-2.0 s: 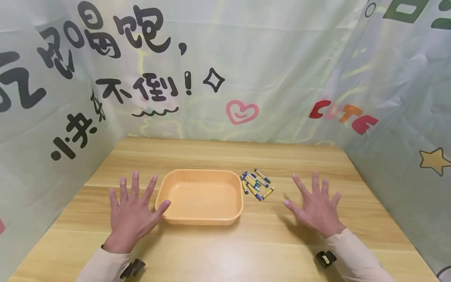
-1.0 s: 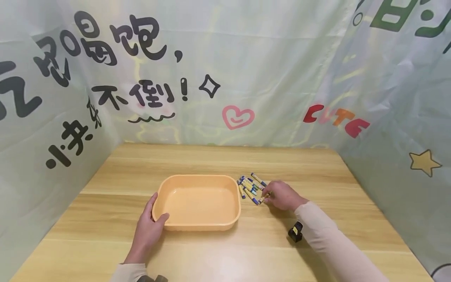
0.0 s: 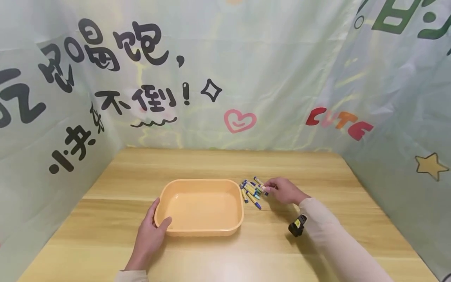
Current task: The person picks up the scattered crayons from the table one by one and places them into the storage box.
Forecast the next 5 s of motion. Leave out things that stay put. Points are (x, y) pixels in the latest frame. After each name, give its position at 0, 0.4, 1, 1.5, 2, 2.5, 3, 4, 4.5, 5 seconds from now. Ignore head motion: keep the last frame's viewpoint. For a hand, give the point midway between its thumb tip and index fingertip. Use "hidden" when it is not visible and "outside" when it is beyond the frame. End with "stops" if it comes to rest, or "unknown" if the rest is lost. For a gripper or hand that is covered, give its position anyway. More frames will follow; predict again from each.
yellow crayon with yellow wrapper: (264, 190) (262, 184) (257, 179) (251, 178) (244, 178) (237, 181) (231, 183) (219, 191) (216, 203) (218, 209)
right hand: (269, 189) (266, 185) (260, 178) (252, 176) (245, 177) (237, 178) (231, 180) (223, 190) (221, 203) (220, 209)

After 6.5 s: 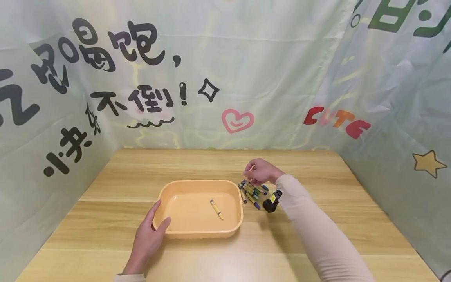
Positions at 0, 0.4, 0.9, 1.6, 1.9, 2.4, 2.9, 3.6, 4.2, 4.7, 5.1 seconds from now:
gray-green crayon with yellow wrapper: (261, 184) (261, 184) (260, 184) (262, 183) (262, 179) (259, 178) (252, 177) (237, 180) (222, 193) (219, 202) (218, 206)
right hand: (249, 175) (263, 179) (264, 184) (265, 183) (264, 180) (259, 176) (252, 173) (236, 178) (224, 192) (222, 201) (225, 208)

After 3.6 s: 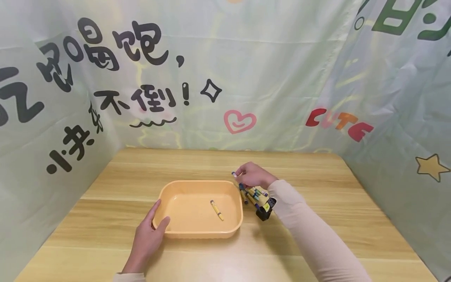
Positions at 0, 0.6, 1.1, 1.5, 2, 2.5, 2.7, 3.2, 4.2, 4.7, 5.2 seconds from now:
gray-green crayon with yellow wrapper: (238, 181) (223, 194) (220, 202) (219, 206) stops
blue crayon with yellow wrapper: hidden hidden hidden hidden hidden hidden hidden hidden (260, 189) (258, 182) (249, 177)
right hand: (238, 179) (226, 193) (223, 202) (226, 208) (227, 208) (224, 197) (224, 188) (246, 177) (266, 191) (264, 184) (254, 178)

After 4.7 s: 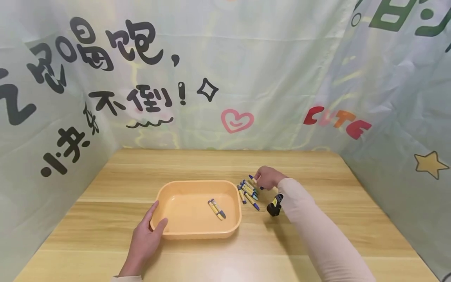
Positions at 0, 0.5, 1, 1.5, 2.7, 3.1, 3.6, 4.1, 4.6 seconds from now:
blue crayon with yellow wrapper: (256, 182) (247, 177) (228, 180) (215, 191) (207, 209) stops
right hand: (262, 183) (252, 178) (233, 182) (220, 193) (213, 211) (210, 202) (233, 179) (254, 180) (257, 188)

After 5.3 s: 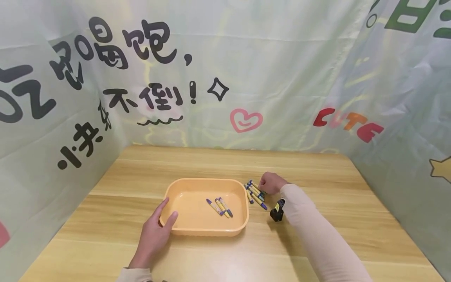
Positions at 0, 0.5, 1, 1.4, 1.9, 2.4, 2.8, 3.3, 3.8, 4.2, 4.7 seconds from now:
green crayon with yellow wrapper: (257, 188) (257, 181) (252, 177) (242, 177) (228, 184) (219, 197) (216, 202) (214, 206) (213, 211) (198, 224) (198, 224)
right hand: (264, 190) (262, 183) (256, 178) (244, 177) (229, 183) (220, 197) (219, 203) (217, 206) (217, 209) (218, 200) (229, 181)

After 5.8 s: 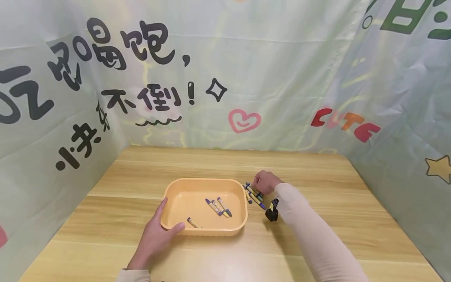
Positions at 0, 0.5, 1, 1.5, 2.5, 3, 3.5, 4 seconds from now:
light blue crayon with yellow wrapper: (254, 191) (254, 191) (254, 186) (251, 180) (234, 180) (224, 190) (218, 200) (213, 207)
right hand: (258, 188) (257, 190) (257, 186) (253, 179) (234, 179) (225, 188) (219, 200) (214, 207)

